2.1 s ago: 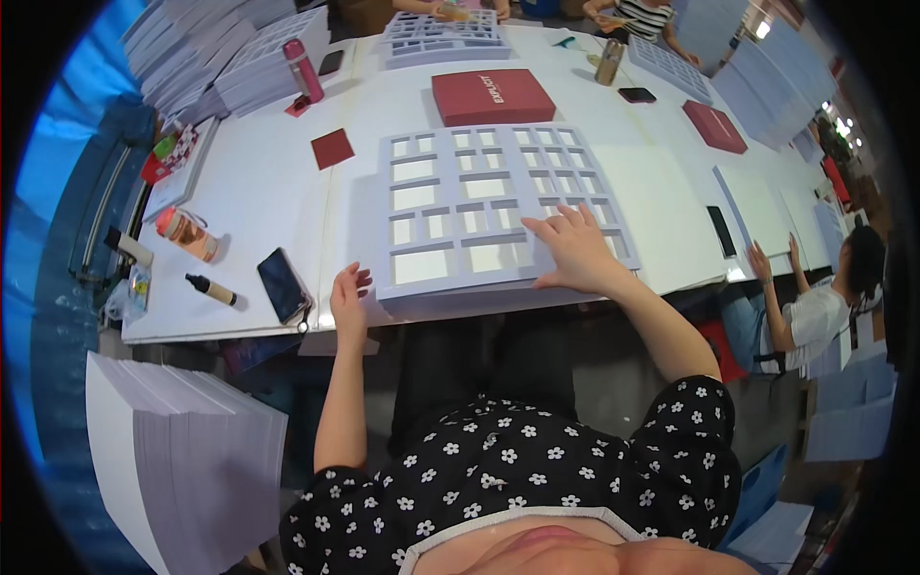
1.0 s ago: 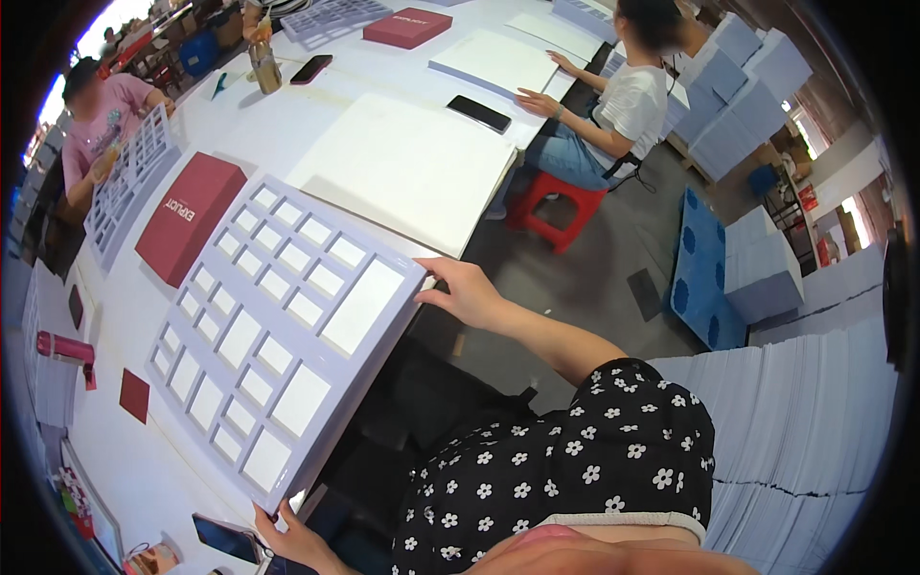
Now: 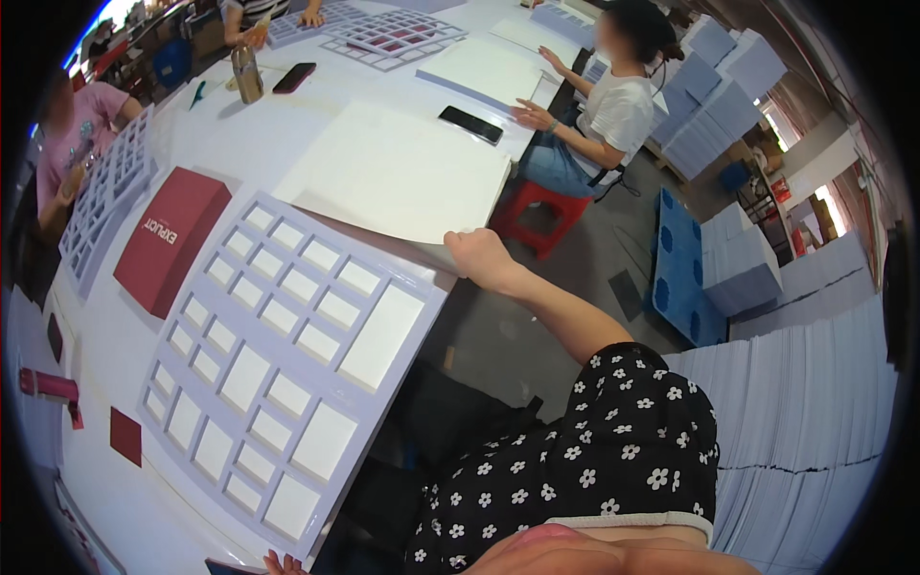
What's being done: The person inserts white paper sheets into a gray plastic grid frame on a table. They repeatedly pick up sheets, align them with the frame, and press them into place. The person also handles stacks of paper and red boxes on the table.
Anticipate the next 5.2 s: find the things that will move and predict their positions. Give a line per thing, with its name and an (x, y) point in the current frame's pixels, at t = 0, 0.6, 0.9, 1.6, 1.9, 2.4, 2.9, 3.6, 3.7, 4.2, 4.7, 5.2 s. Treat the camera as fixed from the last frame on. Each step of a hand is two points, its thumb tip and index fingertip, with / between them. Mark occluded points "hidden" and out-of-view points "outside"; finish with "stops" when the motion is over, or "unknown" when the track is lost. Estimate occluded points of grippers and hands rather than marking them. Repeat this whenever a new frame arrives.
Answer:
white paper sheet: (402, 172) (419, 185) (424, 171) (250, 458) (267, 386) (257, 382) (253, 385) (258, 379) (258, 379) (252, 381) (252, 418) (261, 412)
left hand: outside/(266, 567) outside outside outside/(201, 542) (225, 559)/(226, 531) (210, 530)/(205, 510) (228, 515)/(216, 499) (218, 504)/(206, 487) (218, 504)/(205, 487) (219, 501)/(201, 485) (222, 499)/(211, 485) (228, 491)/(216, 480)
right hand: (458, 252)/(459, 248) (475, 246)/(472, 254) (465, 219)/(459, 219) (403, 360)/(377, 361) (381, 307)/(368, 305) (395, 289)/(373, 287) (390, 298)/(384, 282) (393, 306)/(381, 292) (393, 307)/(381, 292) (393, 305)/(384, 284) (399, 393)/(367, 374) (391, 405)/(363, 378)

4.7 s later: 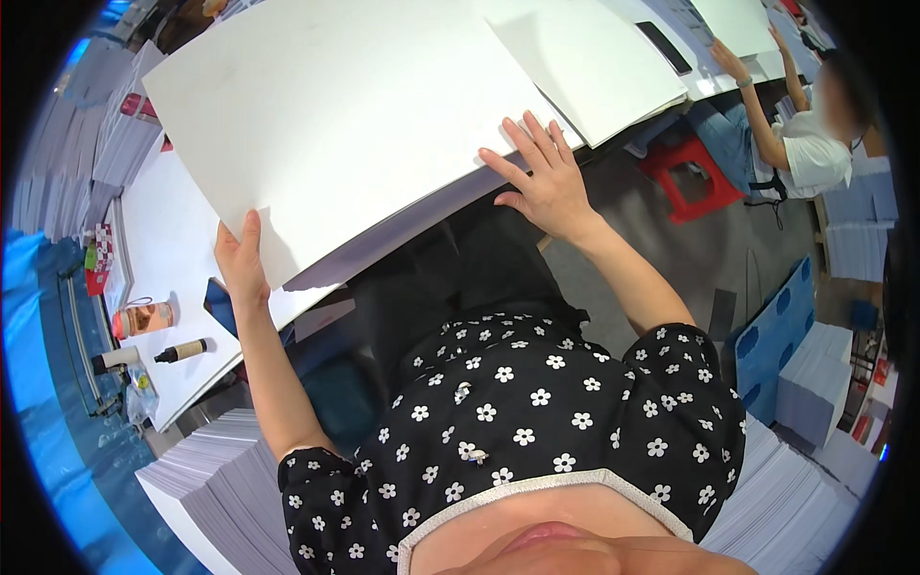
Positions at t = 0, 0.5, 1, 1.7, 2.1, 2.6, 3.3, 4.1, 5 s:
white paper sheet: (338, 122) (356, 118) (365, 130) (365, 131) (375, 109) (391, 112) (383, 116) (376, 122) (358, 129)
left hand: (251, 211)/(250, 198) (262, 207)/(259, 195) (271, 206)/(245, 188) (277, 207)/(256, 191) (272, 208)/(252, 191) (272, 212)/(255, 193) (271, 219)/(254, 199) (294, 201)/(278, 178) (289, 249)/(281, 230)
right hand: (500, 198)/(483, 151) (485, 203)/(477, 154) (419, 247)/(379, 210) (416, 249)/(384, 209) (512, 162)/(542, 115) (483, 62)/(492, 62) (429, 14)/outside (289, 107)/(287, 75) (376, 286)/(327, 220)

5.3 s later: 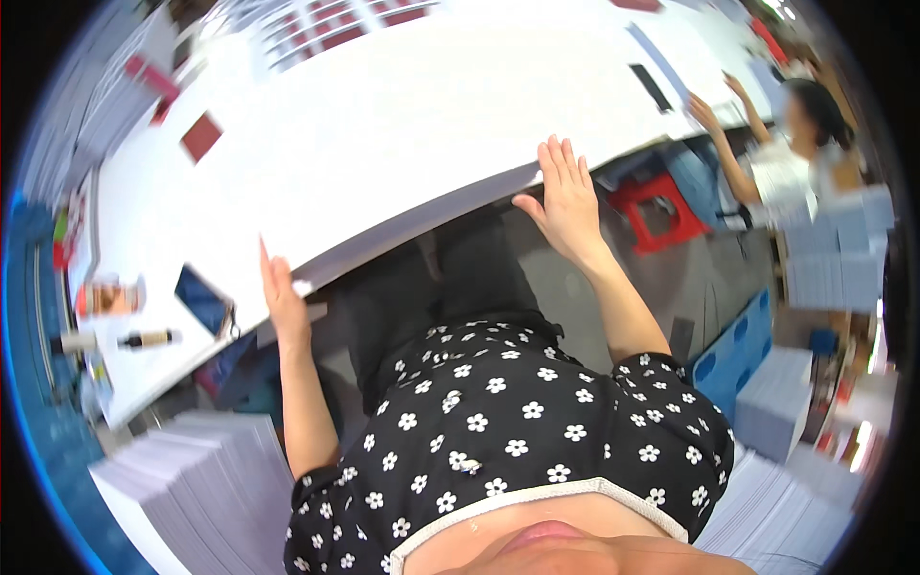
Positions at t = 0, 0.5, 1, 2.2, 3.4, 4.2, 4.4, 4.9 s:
white paper sheet: (388, 144) (401, 125) (382, 118) (372, 129) (372, 129) hidden hidden hidden
gray grid frame: (345, 22) (345, 22) (345, 22) outside (376, 118) (391, 119) stops
left hand: (278, 257)/(266, 237) (377, 255)/(365, 212) (356, 269)/(332, 235) (269, 269)/(258, 262) (313, 262)/(265, 247) (285, 267)/(266, 257) (284, 269)/(266, 260) (235, 289)/(225, 272)
right hand: (516, 200)/(546, 148) (457, 222)/(471, 166) (455, 118)/(455, 83) (391, 22)/outside (472, 172)/(461, 101) (536, 180)/(554, 142) (533, 179)/(551, 141) (571, 166)/(578, 165)

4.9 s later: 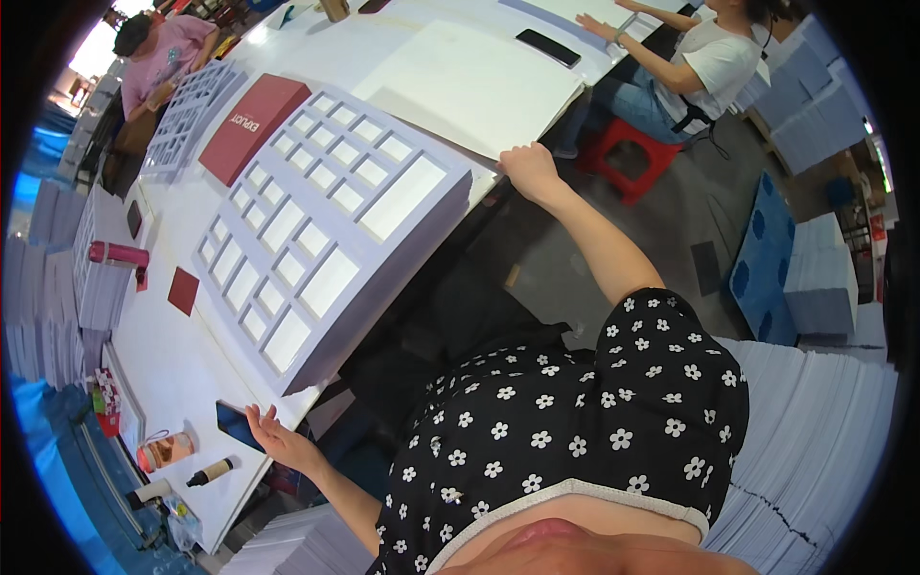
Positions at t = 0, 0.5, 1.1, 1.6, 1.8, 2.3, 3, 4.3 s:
white paper sheet: (471, 89) (469, 101) (342, 53) (274, 236) (266, 220) (289, 224) (301, 217) (291, 221)
left hand: (260, 420)/(248, 408) (244, 438)/(231, 428) (226, 398)/(231, 366) (232, 382)/(216, 360) (232, 363)/(217, 344) (232, 349)/(219, 330) (233, 346)/(220, 328) (233, 342)/(220, 323)
right hand: (502, 167)/(509, 162) (553, 155)/(554, 168) (471, 103)/(463, 100) (425, 144)/(425, 127) (439, 146)/(429, 122) (452, 159)/(435, 140) (451, 161)/(439, 145) (469, 210)/(455, 166)

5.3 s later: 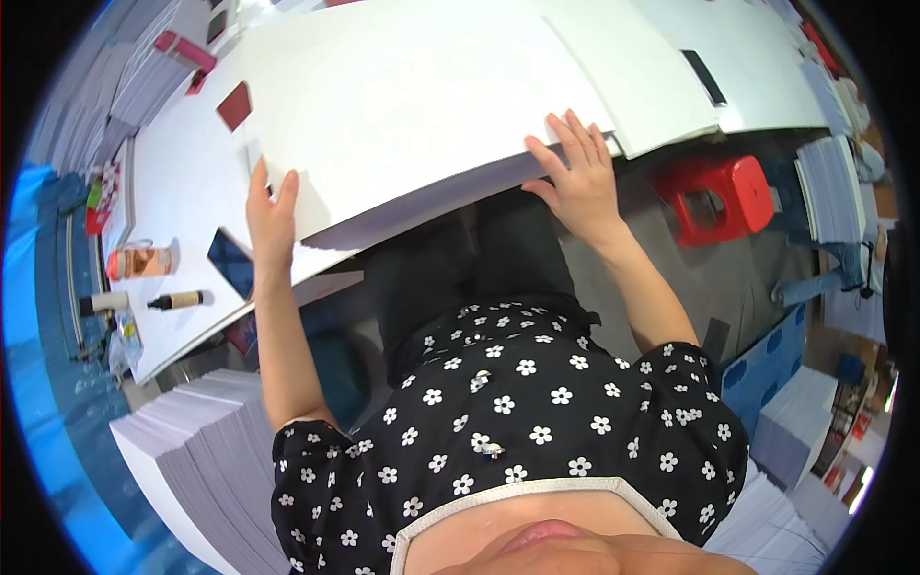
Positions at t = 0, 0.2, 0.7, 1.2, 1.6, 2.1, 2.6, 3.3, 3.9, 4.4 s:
white paper sheet: (402, 108) (426, 93) (423, 98) (419, 96) (406, 94) (404, 105) (410, 110) (462, 101) (427, 125) (402, 96)
left hand: (293, 171)/(280, 148) (292, 176)/(280, 151) (297, 177)/(285, 153) (288, 183)/(278, 157) (284, 187)/(276, 161) (288, 189)/(276, 165) (298, 194)/(282, 167) (299, 87)/(290, 72) (282, 86)/(268, 69) (275, 102)/(260, 85)
right hand: (532, 182)/(530, 139) (519, 180)/(533, 139) (515, 184)/(500, 139) (519, 166)/(546, 113) (505, 91)/(523, 60) (460, 15)/outside (473, 16)/outside outside (284, 98)/(276, 72) (518, 64)/(525, 29)

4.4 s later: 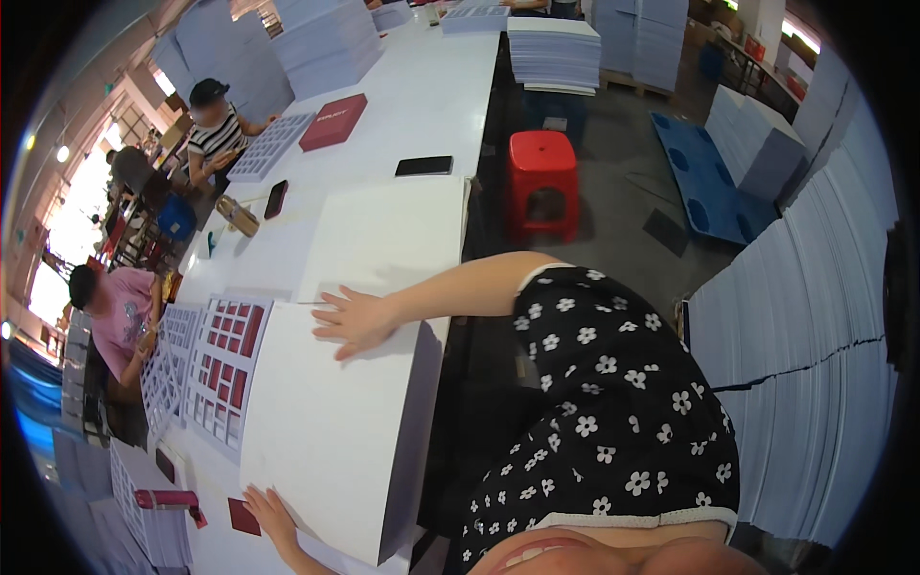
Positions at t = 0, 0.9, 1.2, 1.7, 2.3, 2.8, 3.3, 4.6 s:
white paper sheet: (323, 424) (332, 421) (338, 418) (324, 453) stops
gray grid frame: (227, 367) (227, 367) (227, 367) (227, 367) (232, 364) (197, 379) (304, 445) (310, 435)
left hand: (269, 491)/(250, 488) (401, 545)/(363, 553) (385, 551)/(356, 547) (361, 560)/(342, 570) (364, 565)/(345, 574) (354, 559)/(336, 566) (344, 557)/(331, 563) (347, 570)/(327, 568)
right hand: (338, 357)/(318, 329) (436, 404)/(409, 363) (418, 330)/(411, 308) (250, 330)/(224, 307) (278, 356)/(242, 357) (239, 360)/(193, 358) (386, 443)/(324, 442) (408, 350)/(399, 320)

